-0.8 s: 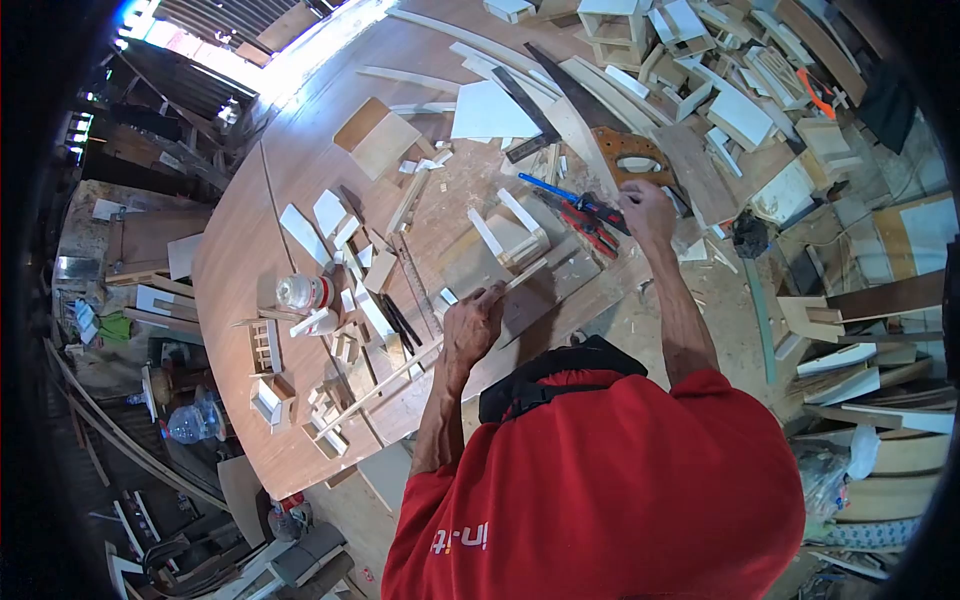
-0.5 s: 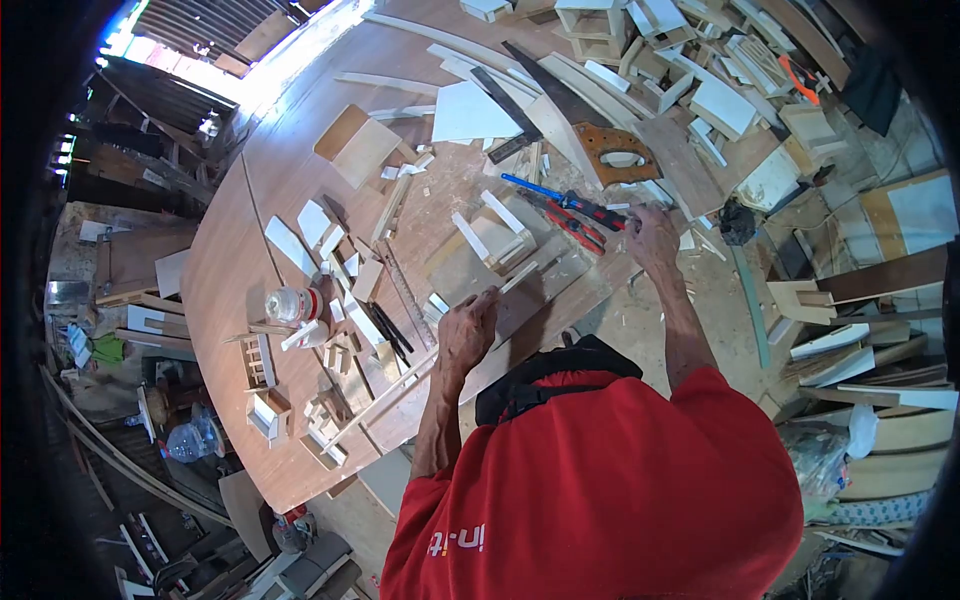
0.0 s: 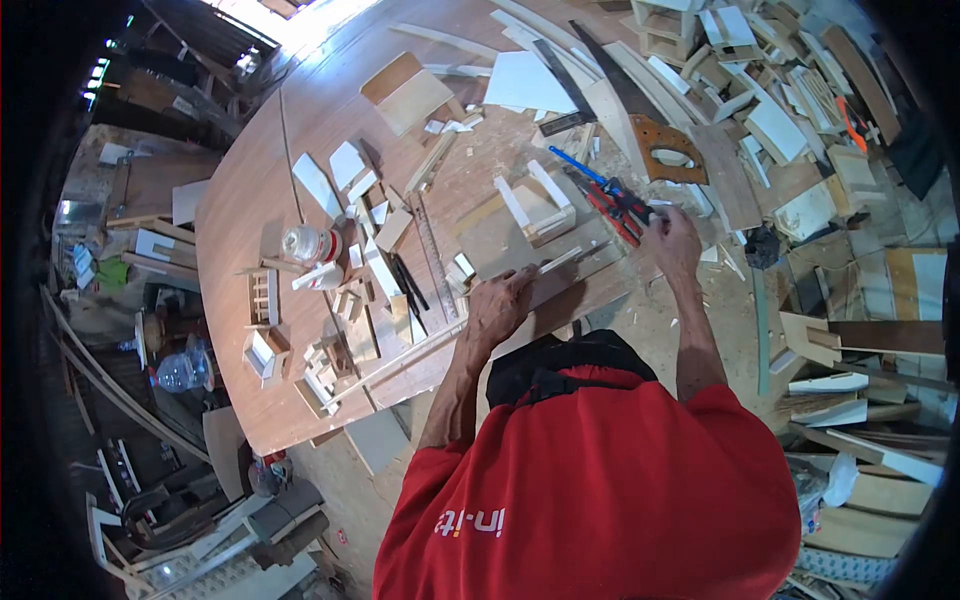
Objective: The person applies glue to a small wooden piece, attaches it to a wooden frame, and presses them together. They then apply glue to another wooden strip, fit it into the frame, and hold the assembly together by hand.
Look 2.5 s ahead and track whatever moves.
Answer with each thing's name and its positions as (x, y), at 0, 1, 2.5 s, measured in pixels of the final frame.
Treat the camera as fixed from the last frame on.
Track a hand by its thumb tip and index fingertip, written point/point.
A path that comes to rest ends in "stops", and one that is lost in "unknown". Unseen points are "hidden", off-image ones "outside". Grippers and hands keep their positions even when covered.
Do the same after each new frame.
long thin wooden strip: (447, 333) (368, 369) (438, 346)
black pen: (411, 282) (403, 277) (640, 292)
left hand: (529, 285)/(534, 271) (422, 319)/(422, 291) (506, 296)/(509, 285)
right hand: (654, 216)/(659, 210) (417, 286)/(425, 281) (634, 293)/(632, 284)

